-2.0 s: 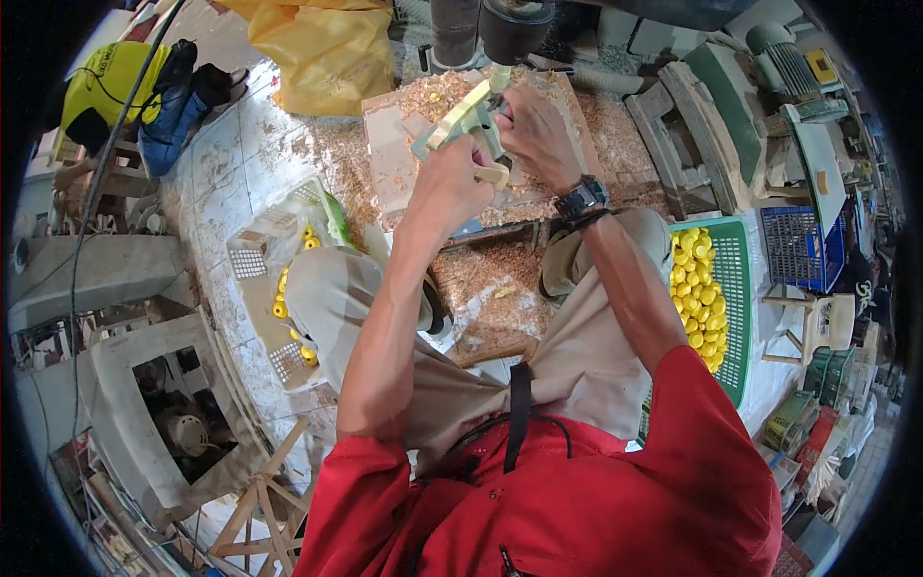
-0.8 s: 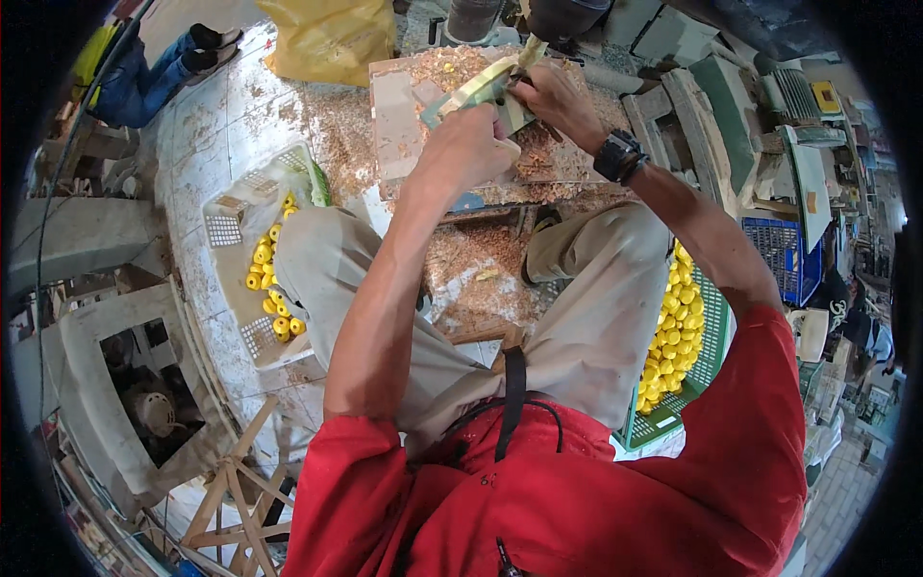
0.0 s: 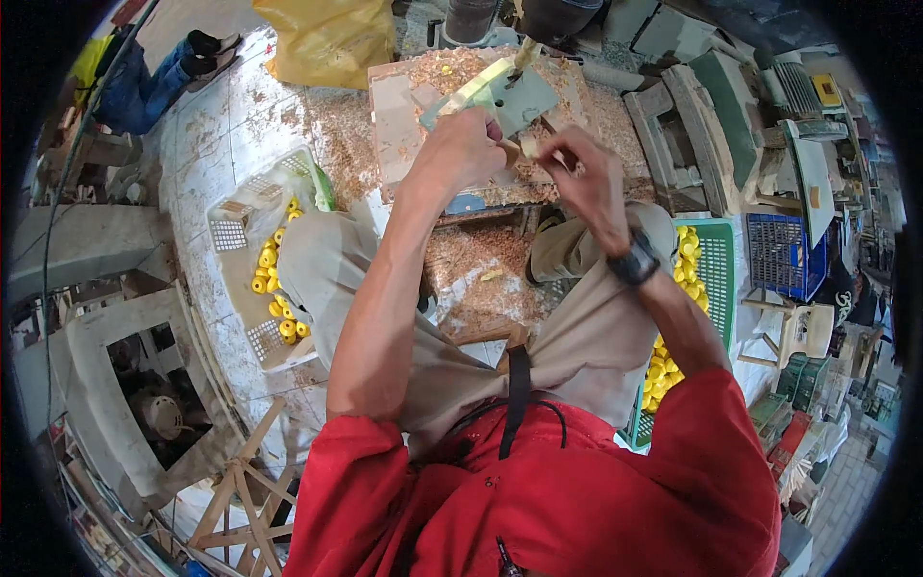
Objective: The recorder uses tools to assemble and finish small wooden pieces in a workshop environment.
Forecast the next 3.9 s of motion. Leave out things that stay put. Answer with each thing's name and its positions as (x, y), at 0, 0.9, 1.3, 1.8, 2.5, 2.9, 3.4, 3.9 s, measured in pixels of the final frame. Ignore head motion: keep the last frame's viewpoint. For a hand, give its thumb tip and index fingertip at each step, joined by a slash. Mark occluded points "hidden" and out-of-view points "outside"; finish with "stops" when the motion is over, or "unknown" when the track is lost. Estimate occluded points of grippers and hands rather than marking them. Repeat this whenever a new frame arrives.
small pale wooden block: (511, 153) (531, 216) (556, 205) (561, 112) (528, 93) stops
left hand: (493, 156)/(489, 141) (511, 202)/(519, 136) (539, 191)/(540, 132) (555, 133)/(556, 91) (530, 126)/(516, 91) (523, 127)/(514, 95) (526, 125)/(510, 104) (522, 127)/(504, 103)
right hand: (543, 159)/(547, 149) (675, 169)/(678, 152) (597, 171)/(603, 128) (579, 100)/(572, 85) (532, 78)/(527, 62) stops

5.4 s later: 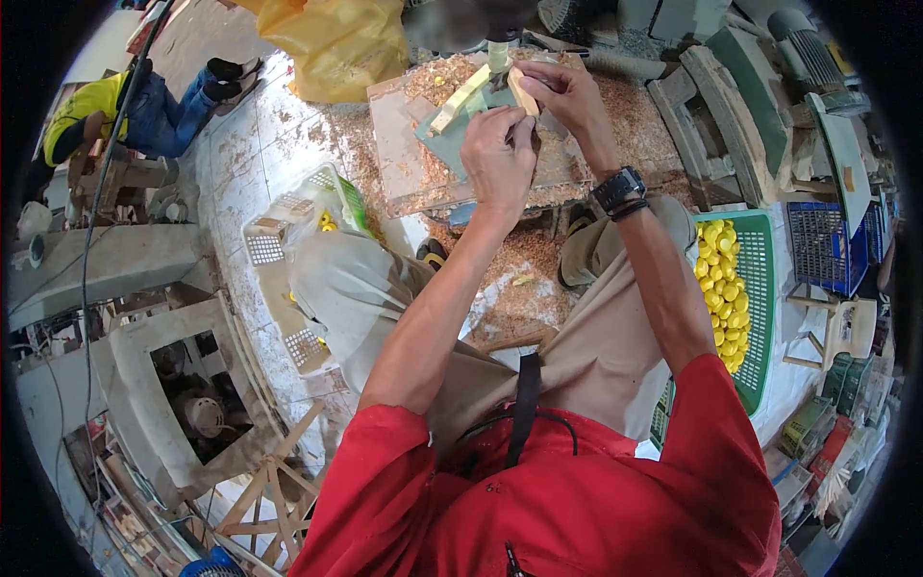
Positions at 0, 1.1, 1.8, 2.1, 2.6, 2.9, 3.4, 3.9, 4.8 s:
left hand: (530, 119)/(521, 111) (535, 120)/(536, 123) (519, 108)/(517, 106) (528, 119)/(516, 109) (525, 120)/(521, 107) (526, 107)/(515, 104) stops
right hand: (522, 79)/(517, 63) (542, 95)/(533, 76) (528, 80)/(519, 63) (523, 78)/(522, 63) (528, 112)/(525, 79) (533, 116)/(525, 80) (529, 120)/(524, 78) (530, 120)/(524, 83) (531, 117)/(528, 85)

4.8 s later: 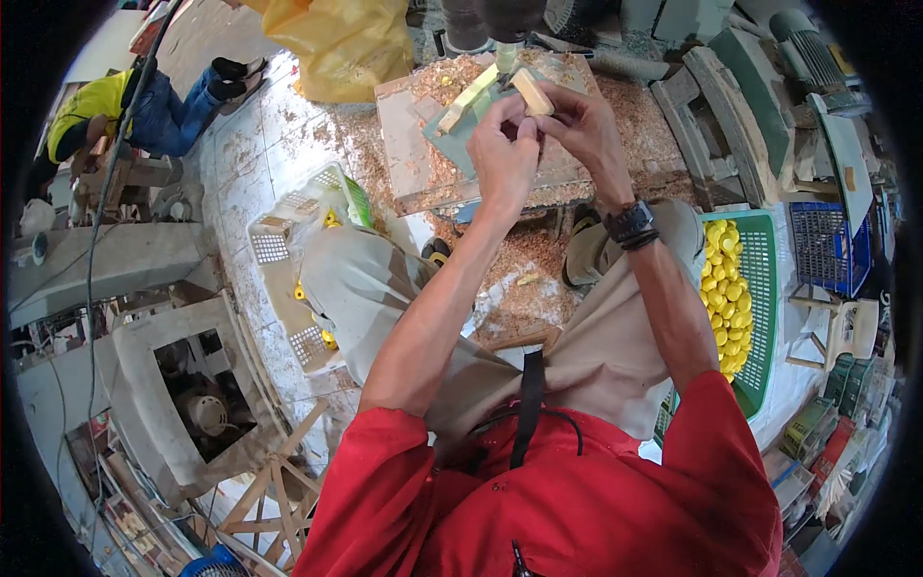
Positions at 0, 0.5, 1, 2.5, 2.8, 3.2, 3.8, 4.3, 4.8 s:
small pale wooden block: (531, 94) (537, 101) (537, 113) (526, 93) stops
left hand: (532, 120)/(519, 101) (540, 113)/(508, 104) (520, 107)/(509, 108) (522, 132)/(514, 102) (519, 129)/(512, 108) (516, 131)/(510, 110) (521, 133)/(512, 111) (521, 138)/(518, 99) (521, 143)/(523, 100)
right hand: (535, 117)/(533, 86) (553, 126)/(543, 94) (568, 110)/(545, 99) (541, 119)/(526, 85) (537, 117)/(518, 83) (544, 118)/(519, 90) (538, 126)/(522, 92) (544, 127)/(525, 95) (552, 124)/(529, 91)

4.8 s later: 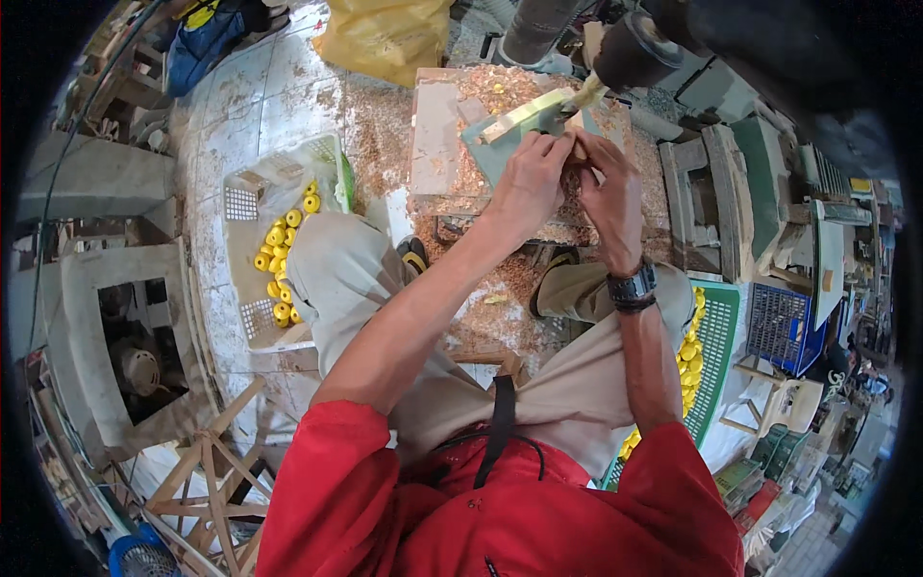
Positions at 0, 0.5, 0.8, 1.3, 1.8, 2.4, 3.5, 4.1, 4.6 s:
small pale wooden block: (574, 131) (588, 134) (588, 135) (589, 136) (589, 134) (591, 143) (642, 259) (638, 334) (631, 294)
left hand: (552, 175)/(572, 135) (569, 167)/(587, 147) (563, 169)/(589, 149) (567, 178)/(593, 158) (567, 181)/(592, 156) (562, 146)/(563, 130) (616, 261)/(612, 225) (628, 304)/(634, 286) (622, 287)/(635, 268)
right hand: (589, 166)/(581, 129) (595, 166)/(596, 131) (591, 166)/(595, 132) (598, 163)/(600, 138) (600, 160)/(602, 137) (616, 163)/(603, 141) (684, 278)/(650, 252) (661, 337)/(632, 322) (644, 303)/(624, 275)

